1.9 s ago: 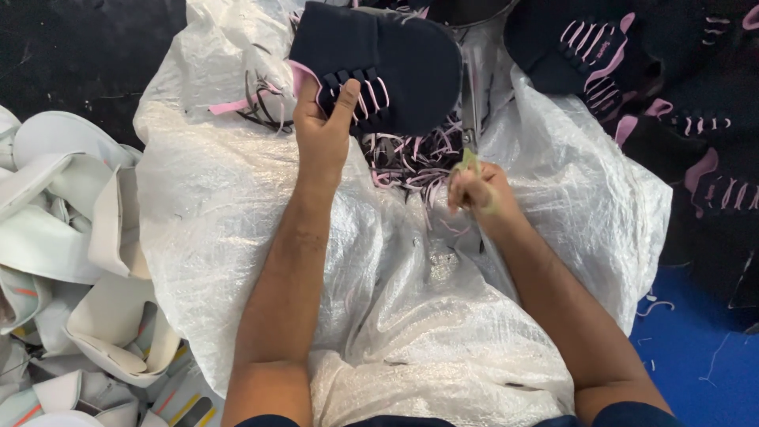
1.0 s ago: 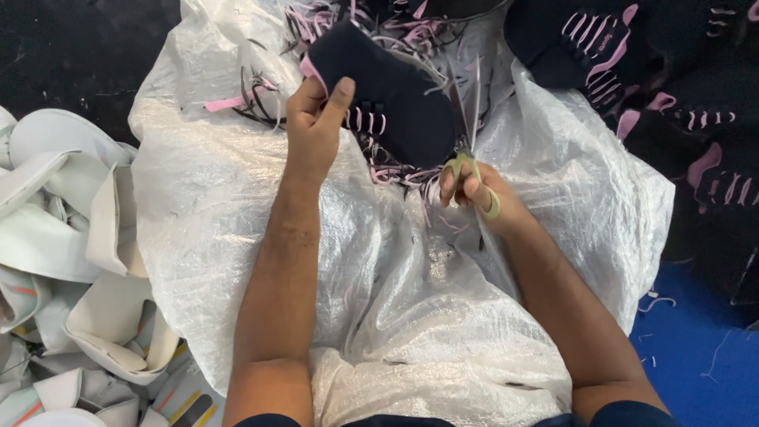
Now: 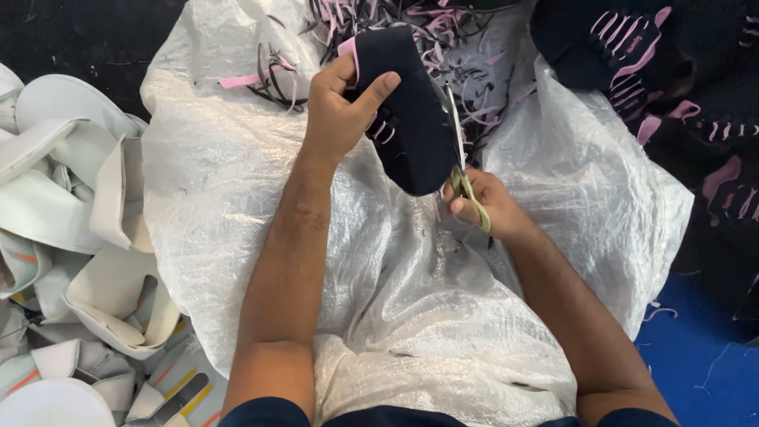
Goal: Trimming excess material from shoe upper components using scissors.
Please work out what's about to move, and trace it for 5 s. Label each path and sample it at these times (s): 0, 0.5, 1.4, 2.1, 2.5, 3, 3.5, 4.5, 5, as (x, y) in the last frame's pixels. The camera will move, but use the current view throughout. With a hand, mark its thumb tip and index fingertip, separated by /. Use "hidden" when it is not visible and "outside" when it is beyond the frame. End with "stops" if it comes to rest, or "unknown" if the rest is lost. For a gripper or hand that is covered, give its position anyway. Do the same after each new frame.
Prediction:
scissors with yellow-green handles: (459, 160) (458, 162) (458, 162) (462, 160) (475, 147) (454, 157) (453, 157) (471, 130) (483, 126)
navy shoe upper with pink laces: (403, 107) (396, 102) (410, 111) (419, 112) (421, 115) (392, 103) (390, 100) (335, 121) (351, 33)
left hand: (393, 77)/(389, 70) (379, 64)/(378, 55) (410, 84)/(401, 81) (419, 89)/(413, 79) (420, 90)/(412, 84) (391, 73)/(370, 89) (388, 67)/(380, 63) (289, 42)/(352, 56) (381, 74)/(362, 38)
right hand: (454, 207)/(449, 200) (458, 213)/(465, 217) (441, 198)/(450, 204) (447, 194)/(452, 199) (453, 182)/(456, 189) (451, 206)/(453, 206) (440, 198)/(449, 202) (451, 165)/(455, 179) (459, 158)/(460, 173)

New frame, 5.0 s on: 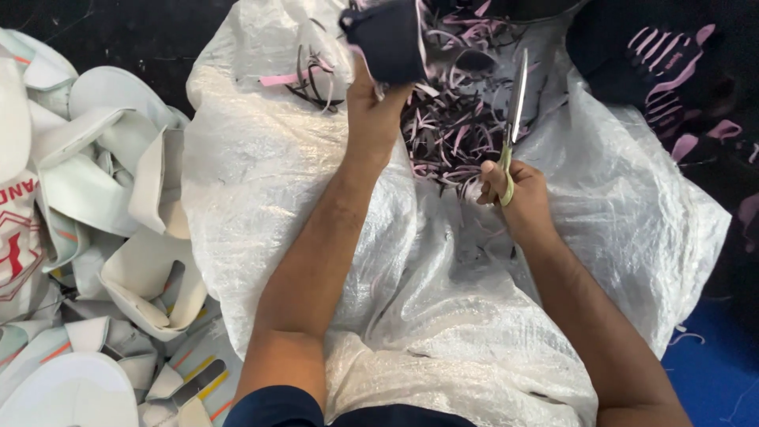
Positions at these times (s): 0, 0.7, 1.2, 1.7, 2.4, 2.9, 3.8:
scissors with yellow-green handles: (511, 136) (523, 120) (527, 126) (585, 109) (580, 115) outside (530, 86)
navy shoe upper with pink laces: (389, 42) (479, 68) (486, 74) (471, 69) (474, 137) (746, 56) hidden
left hand: (414, 81)/(399, 46) (459, 127)/(447, 92) (455, 126)/(458, 109) (442, 125)/(453, 97) (412, 79)/(444, 84) (406, 83)/(407, 86) (447, 105)/(440, 99)
right hand: (485, 166)/(485, 182) (488, 166)/(520, 166) (501, 168)/(510, 167) (551, 137)/(544, 153) (529, 164)/(513, 146) outside/(749, 150) (521, 96)/(508, 123)

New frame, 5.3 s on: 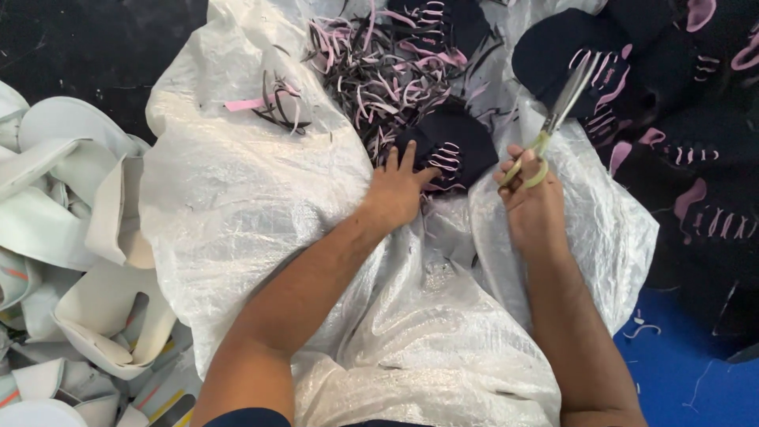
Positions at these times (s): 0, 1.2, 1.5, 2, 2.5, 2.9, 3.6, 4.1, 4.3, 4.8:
scissors with yellow-green handles: (549, 127) (532, 128) (530, 127) (524, 126) (520, 123) (513, 124) (500, 125) (517, 134) (515, 143) (568, 127)
navy shoe upper with pink laces: (446, 148) (407, 89) (390, 96) (380, 95) (387, 84) (390, 82) (386, 75) (420, 77) (456, 93) (456, 92)
left hand: (415, 192)/(437, 172) (419, 146)/(381, 97) (426, 141)/(388, 107) (404, 115)/(376, 113) (406, 121)/(363, 107) (395, 111)/(392, 115) (361, 117)/(365, 117) (364, 118)/(378, 109) (399, 127)/(410, 107) (414, 148)/(415, 127)
right hand: (533, 156)/(512, 151) (521, 154)/(499, 155) (519, 153)/(497, 156) (514, 153)/(494, 156) (507, 153)/(490, 154) (501, 155)/(488, 156) (485, 163)/(481, 155) (483, 179)/(493, 169) (485, 175)/(495, 164) (507, 162)/(521, 155)

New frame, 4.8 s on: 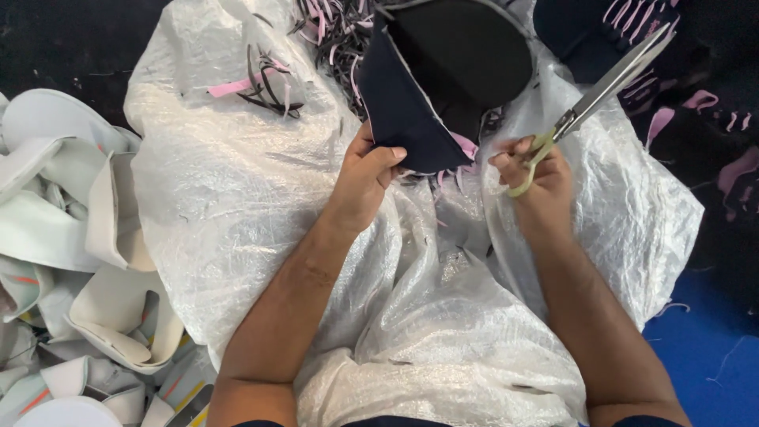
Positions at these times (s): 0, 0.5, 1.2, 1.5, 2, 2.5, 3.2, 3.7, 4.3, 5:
scissors with yellow-green handles: (569, 121) (567, 115) (568, 118) (538, 128) (451, 188) (459, 173) (463, 173) (479, 146) (493, 139) (486, 147)
navy shoe upper with pink laces: (441, 85) (467, 153) (463, 157) (406, 112) (397, 103) (406, 106) (406, 109) (396, 77) (402, 82) (349, 73)
left hand: (397, 152)/(398, 128) (372, 141)/(425, 179) (410, 171)/(398, 193) (384, 152)/(404, 115) (359, 137)/(393, 141) (373, 138)/(396, 120) (375, 140)/(398, 121) (423, 164)/(415, 160) (420, 173)/(420, 170) (394, 143)/(379, 125)
right hand: (501, 162)/(516, 153) (517, 150)/(517, 152) (519, 147)/(509, 150) (494, 166)/(493, 170) (440, 241)/(466, 201) (447, 218)/(467, 210) (446, 224)/(466, 203) (456, 191)/(467, 190) (466, 183)/(471, 185) (460, 191)/(474, 190)

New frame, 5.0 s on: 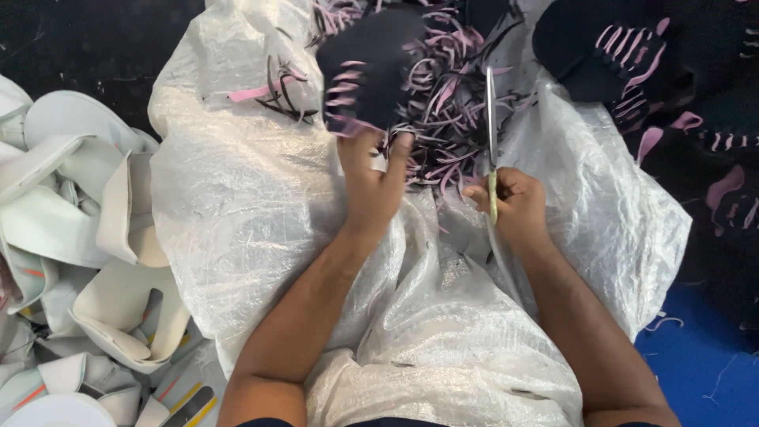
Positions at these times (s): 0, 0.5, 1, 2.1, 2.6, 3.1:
scissors with yellow-green handles: (492, 152) (473, 149) (472, 191) (678, 132) (665, 107) (722, 111)
navy shoe upper with pink laces: (370, 74) (312, 97) hidden hidden hidden hidden
white woven plastic sack: (413, 243) (413, 243) (413, 243) (405, 217) (402, 212) (410, 200)
left hand: (407, 141)/(394, 124) (288, 122)/(279, 120) (693, 67)/outside (487, 244)/(487, 211) (482, 269)/(506, 218) (495, 261)/(515, 214)
right hand: (466, 193)/(479, 193) (452, 184)/(465, 189) (453, 190)/(464, 190) (629, 160)/(641, 177) (633, 141)/(649, 150) (673, 155)/(685, 168)

